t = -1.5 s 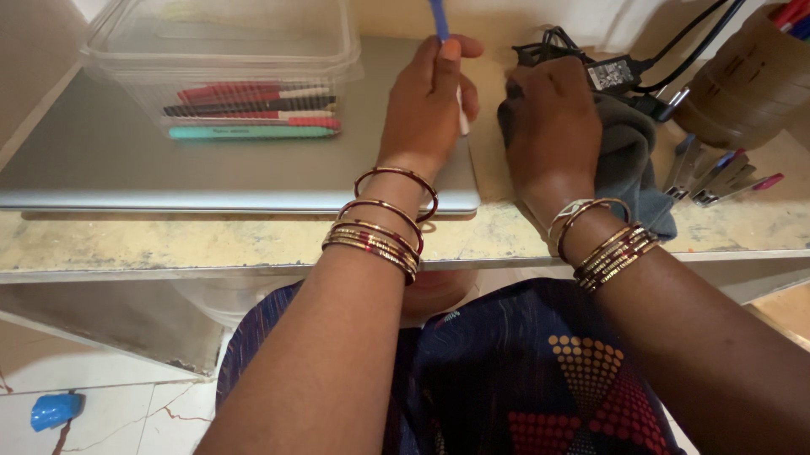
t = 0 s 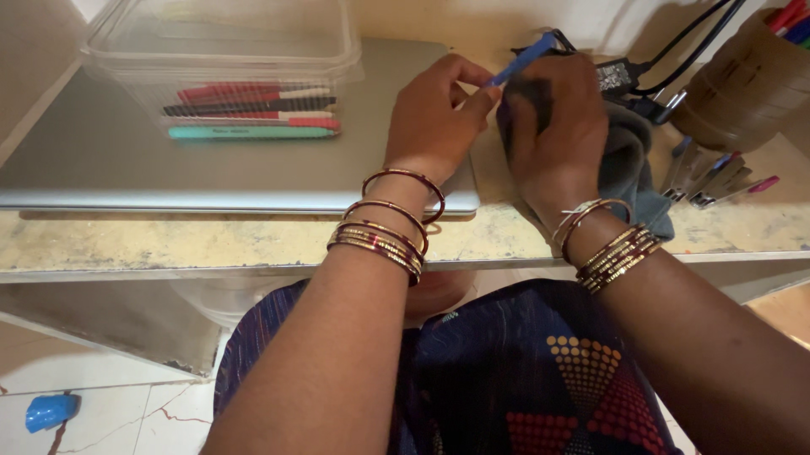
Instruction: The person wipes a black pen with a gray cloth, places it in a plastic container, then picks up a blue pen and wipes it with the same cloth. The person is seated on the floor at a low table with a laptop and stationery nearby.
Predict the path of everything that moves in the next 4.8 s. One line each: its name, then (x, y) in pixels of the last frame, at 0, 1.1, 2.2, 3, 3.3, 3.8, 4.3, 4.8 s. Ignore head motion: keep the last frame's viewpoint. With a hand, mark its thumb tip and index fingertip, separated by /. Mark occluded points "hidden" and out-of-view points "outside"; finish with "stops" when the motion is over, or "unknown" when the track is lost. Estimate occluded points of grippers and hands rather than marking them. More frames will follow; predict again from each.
blue and white pen: (496, 81) (495, 88) (485, 101) (501, 97) (502, 96) (496, 87) (505, 89) (505, 89)
left hand: (495, 95)/(485, 89) (499, 97)/(487, 92) (499, 112)/(495, 93) (499, 106)/(499, 93) (500, 104)/(500, 91) (496, 96)/(488, 86) stops
right hand: (520, 99)/(532, 81) (551, 90)/(560, 67) (553, 91)/(556, 65) (564, 87)/(569, 64) (545, 95)/(546, 69) (553, 80)/(547, 59) (559, 83)/(560, 58) (538, 86)/(539, 56)

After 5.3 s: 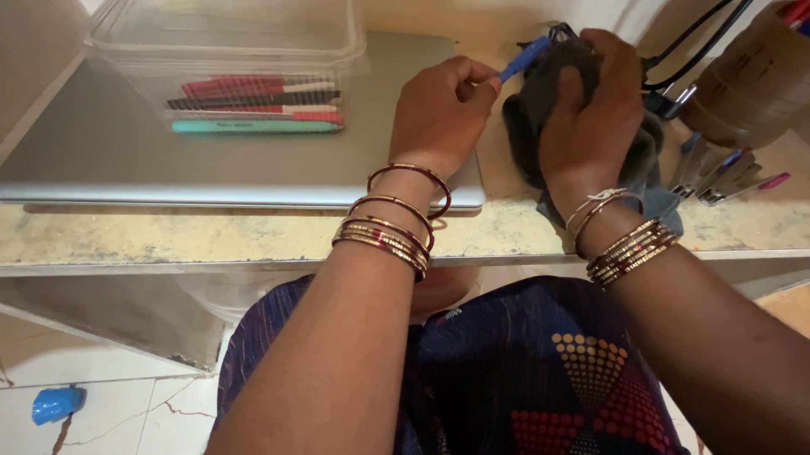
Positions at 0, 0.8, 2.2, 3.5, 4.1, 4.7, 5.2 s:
blue and white pen: (501, 77) (504, 81) (525, 55) (510, 82) (507, 87) (518, 77) (503, 72)
gray cloth: (610, 139) (622, 150) stops
left hand: (495, 85)/(491, 84) (505, 92)/(499, 91) (499, 84)/(500, 75) (471, 71)/(486, 84) (497, 63)/(486, 86) (533, 85)/(500, 90) (502, 58)/(494, 72)
right hand: (575, 77)/(589, 42) (526, 94)/(519, 74) (535, 76)/(545, 72) (530, 104)/(533, 73) (522, 107)/(527, 74) (529, 93)/(539, 78) (529, 99)/(538, 77)

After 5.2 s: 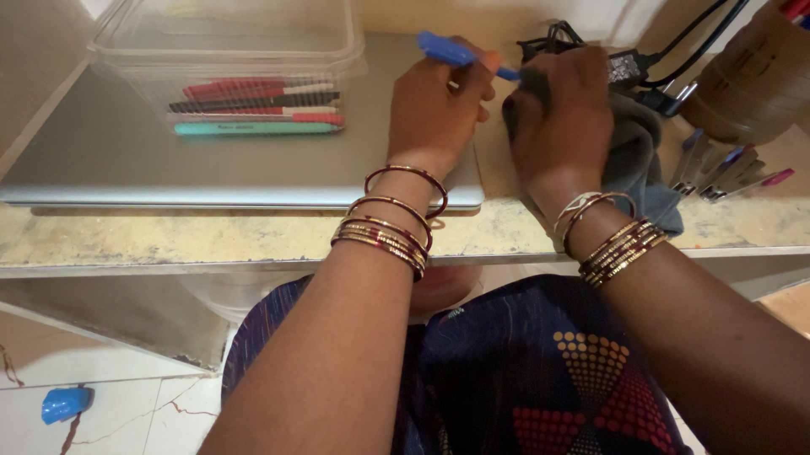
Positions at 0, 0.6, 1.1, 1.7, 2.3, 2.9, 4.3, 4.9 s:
blue and white pen: (499, 71) (476, 52) (465, 27) (511, 75) (516, 82) (506, 80) (502, 75) (506, 83)
left hand: (497, 57)/(490, 71) (467, 35)/(469, 48) (466, 40)/(481, 60) (513, 80)/(504, 90) (521, 92)/(503, 104) (511, 92)/(493, 88) (496, 82)/(494, 112) (507, 88)/(510, 68)
right hand: (525, 97)/(534, 76) (539, 99)/(545, 79) (541, 92)/(555, 72) (546, 84)/(559, 61) (566, 85)/(584, 60) (564, 78)/(575, 55) (520, 94)/(527, 78) (557, 79)/(570, 56)

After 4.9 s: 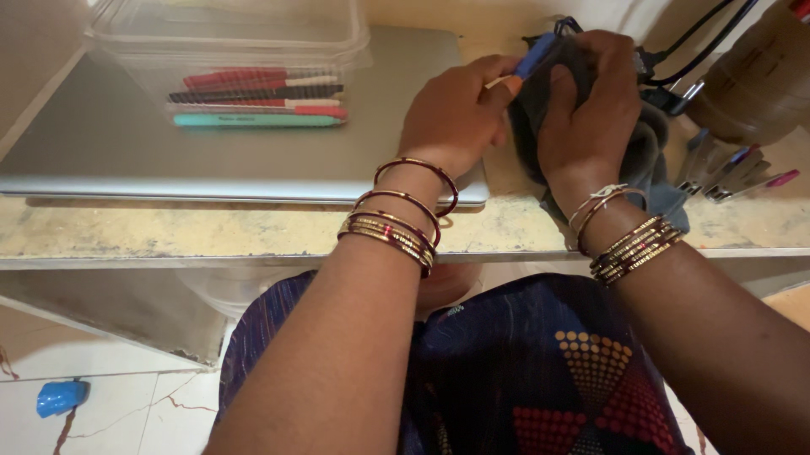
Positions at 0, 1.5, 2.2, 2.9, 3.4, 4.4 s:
left hand: (517, 82)/(520, 62) (520, 94)/(513, 98) (513, 88)/(510, 104) (514, 88)/(512, 99) (510, 87)/(508, 94) (514, 86)/(509, 89)
right hand: (568, 74)/(583, 50) (546, 80)/(553, 65) (556, 82)/(564, 64) (546, 85)/(553, 63) (532, 89)/(534, 70) (547, 84)/(549, 67)

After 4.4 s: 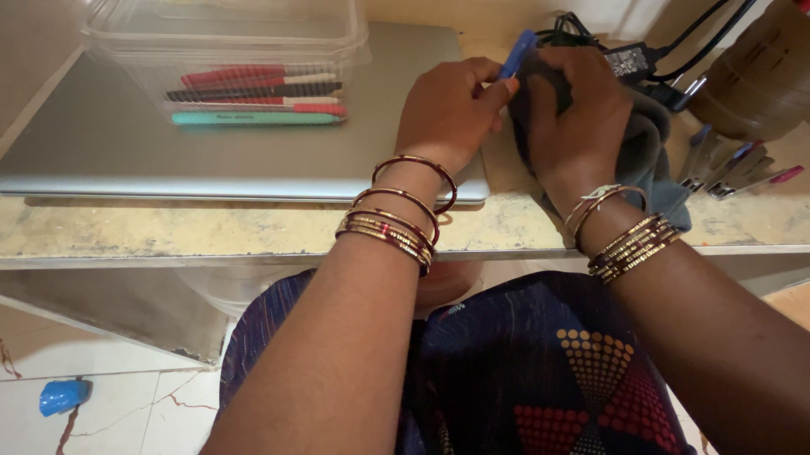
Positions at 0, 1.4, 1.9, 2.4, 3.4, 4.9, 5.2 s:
blue and white pen: (502, 78) (502, 105) (499, 89) (497, 87) (503, 96) stops
left hand: (512, 84)/(507, 86) (527, 92)/(505, 113) (520, 78)/(513, 77) (522, 81)/(503, 72) (523, 96)/(512, 90) stops
right hand: (545, 82)/(547, 64) (535, 85)/(536, 69) (539, 82)/(537, 62) (553, 75)/(555, 48) (547, 81)/(550, 59) (542, 85)/(541, 69) (543, 86)/(540, 70)

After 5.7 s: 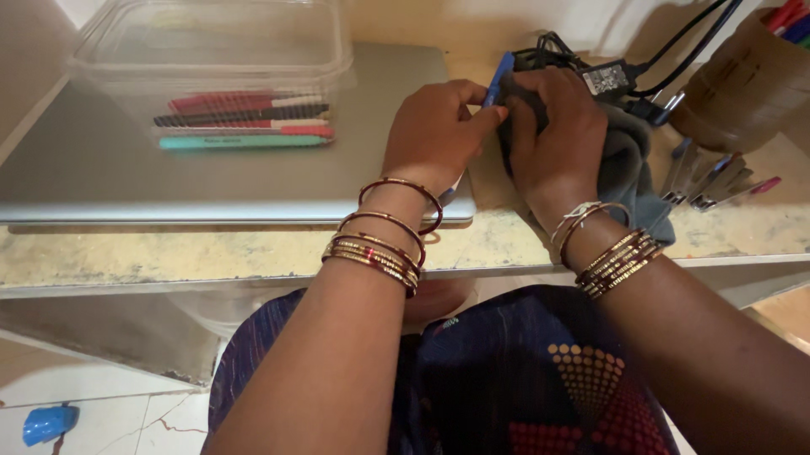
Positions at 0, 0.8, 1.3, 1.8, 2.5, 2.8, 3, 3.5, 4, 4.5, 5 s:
left hand: (504, 111)/(494, 106) (503, 109)/(494, 104) (499, 92)/(486, 88) (504, 102)/(493, 85) (504, 114)/(496, 97) (503, 116)/(495, 98) (504, 119)/(496, 101) (493, 100)/(490, 99) (502, 103)/(487, 100) (494, 93)/(489, 100) (494, 94)/(492, 103)
right hand: (521, 99)/(520, 86) (513, 103)/(512, 85) (505, 105)/(504, 86) (512, 102)/(512, 80) (513, 103)/(516, 85) (513, 110)/(508, 87) (520, 98)/(525, 77) (517, 103)/(518, 89) (518, 102)/(520, 89) (519, 98)/(524, 74) (507, 102)/(501, 90)

